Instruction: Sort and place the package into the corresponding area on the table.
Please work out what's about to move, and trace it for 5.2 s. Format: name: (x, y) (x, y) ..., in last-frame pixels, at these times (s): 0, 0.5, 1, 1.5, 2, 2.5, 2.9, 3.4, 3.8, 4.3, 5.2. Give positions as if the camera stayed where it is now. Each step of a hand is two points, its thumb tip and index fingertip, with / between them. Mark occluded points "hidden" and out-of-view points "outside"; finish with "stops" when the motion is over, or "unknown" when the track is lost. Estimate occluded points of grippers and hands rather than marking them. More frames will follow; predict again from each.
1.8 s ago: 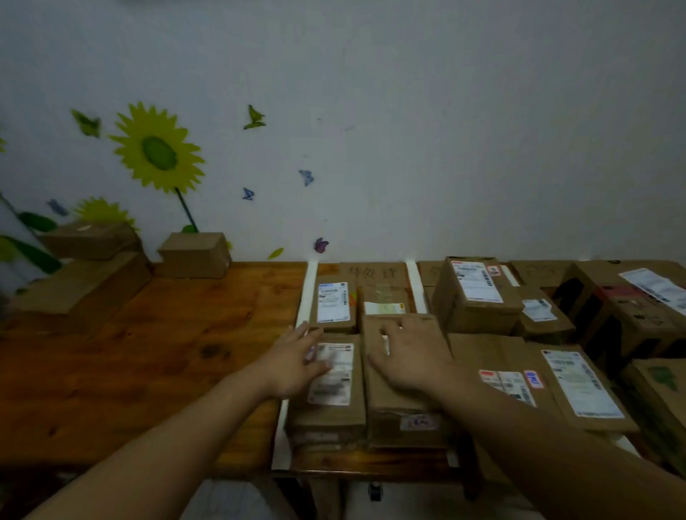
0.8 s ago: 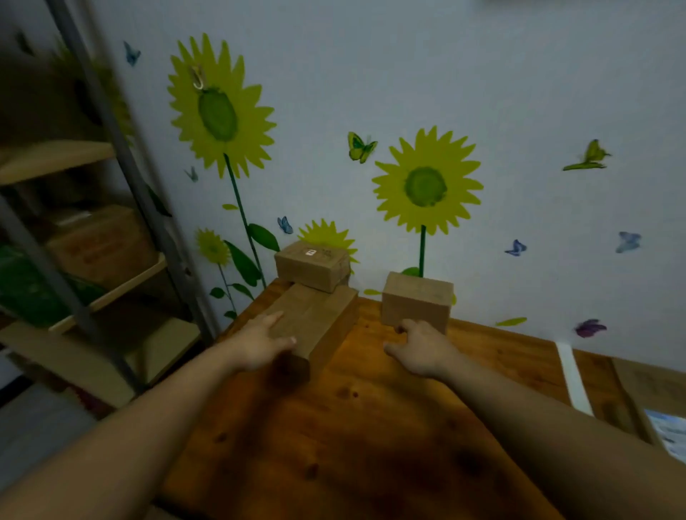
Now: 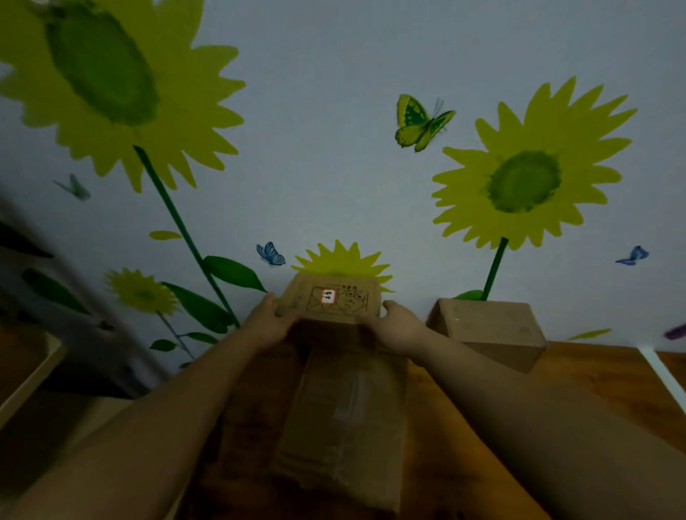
small cardboard box with blue-marked label and red sticker: (330, 306) (355, 311) (477, 324) (682, 408) outside outside outside outside outside stops
left hand: (303, 307)/(277, 294) (310, 326)/(305, 285) (434, 353)/(425, 333) outside/(607, 380) outside unknown
right hand: (363, 312)/(371, 306) (390, 290)/(399, 286) (616, 370)/(611, 344) outside unknown

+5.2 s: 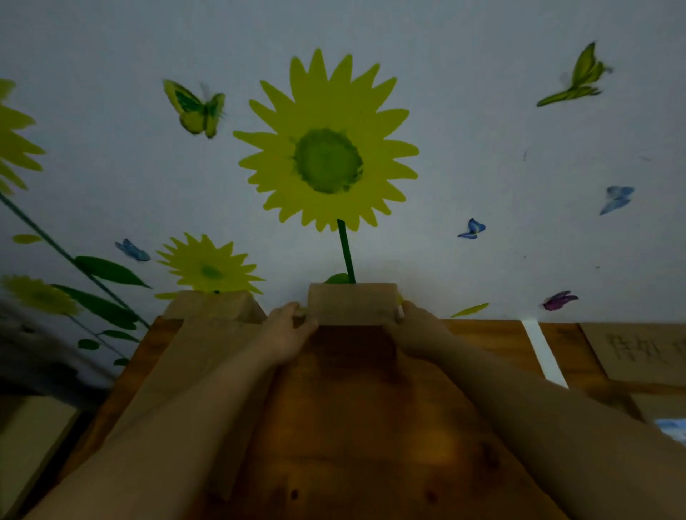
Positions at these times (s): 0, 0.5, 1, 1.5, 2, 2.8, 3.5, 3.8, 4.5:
small cardboard box with scribble beside its label: (353, 316) (351, 336) (347, 312) (402, 425) outside outside outside outside outside
left hand: (318, 319)/(298, 301) (300, 297)/(313, 313) (261, 363)/(253, 330) outside/(121, 484) unknown
right hand: (377, 314)/(392, 309) (377, 321)/(392, 304) (409, 349)/(418, 312) outside unknown

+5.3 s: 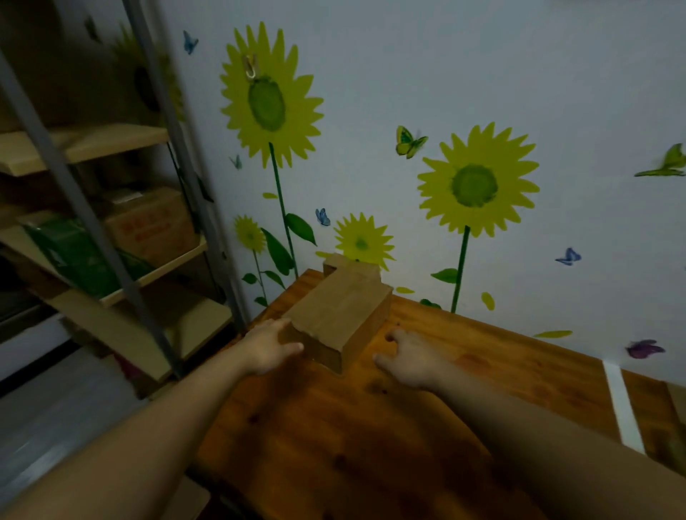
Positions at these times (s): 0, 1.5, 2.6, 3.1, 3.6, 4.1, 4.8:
long taped cardboard box: (339, 315) (379, 313) (528, 355) outside hidden hidden hidden
left hand: (304, 341)/(289, 312) (329, 279)/(329, 271) (423, 399)/(436, 349) outside unknown
right hand: (370, 351)/(386, 332) (375, 296)/(405, 290) (624, 512)/(678, 475) unknown

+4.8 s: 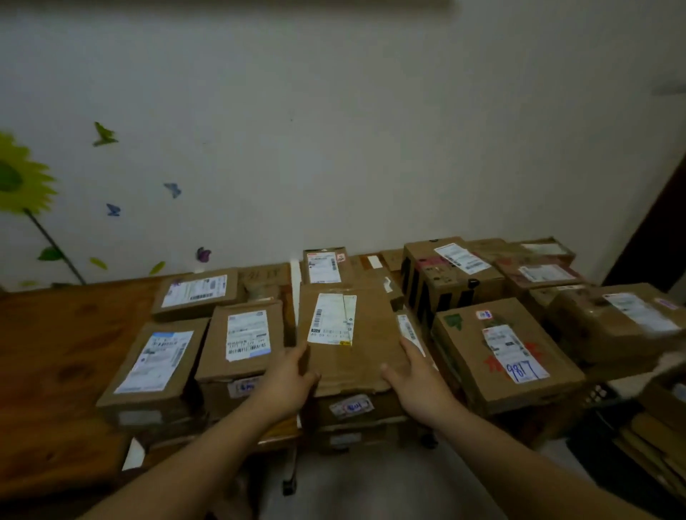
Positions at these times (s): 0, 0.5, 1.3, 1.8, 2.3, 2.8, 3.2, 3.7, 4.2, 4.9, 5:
long taped cardboard box: (349, 341) (341, 339) stops
small taped cardboard box with label folded over its edge: outside outside outside outside outside outside outside outside (10, 256) (74, 245) (84, 248)
left hand: (320, 365)/(314, 335) (341, 383)/(322, 340) (209, 317)/(200, 287) outside outside outside outside outside outside (12, 225)/(26, 226) (22, 226)/(38, 224)
right hand: (382, 360)/(394, 331) (369, 359)/(377, 333) (265, 306)/(280, 287) (25, 307)/(76, 283) outside outside outside outside (8, 236)/(26, 242) (62, 261)/(77, 248) (71, 266)/(84, 253)

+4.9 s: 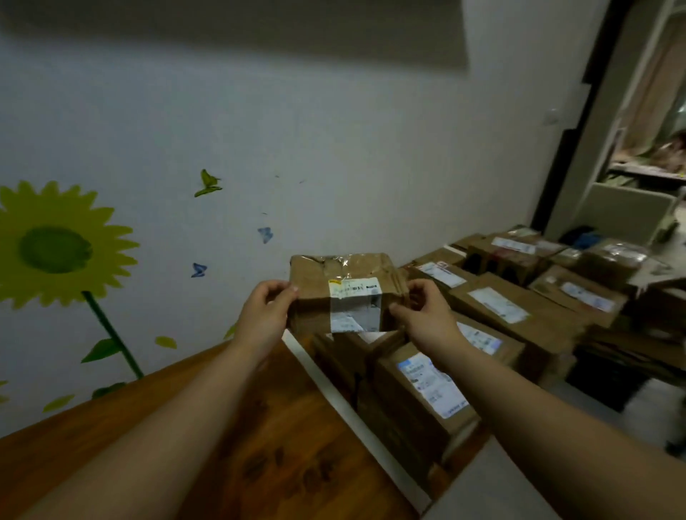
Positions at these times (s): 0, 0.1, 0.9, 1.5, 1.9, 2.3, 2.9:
small taped cardboard box with label folded over its edge: (345, 293) (372, 290) (634, 290) (599, 241) (580, 256) (584, 268) (570, 270)
left hand: (293, 285)/(295, 284) (321, 281)/(320, 277) (598, 279)/(584, 274) (579, 233)/(563, 226) (573, 246)/(559, 248) (585, 274)/(562, 266) (578, 274)/(554, 262)
right hand: (390, 303)/(399, 286) (419, 301)/(426, 285) outside (637, 239)/(640, 235) (608, 237)/(605, 240) (610, 252)/(599, 250) (589, 260)/(573, 250)

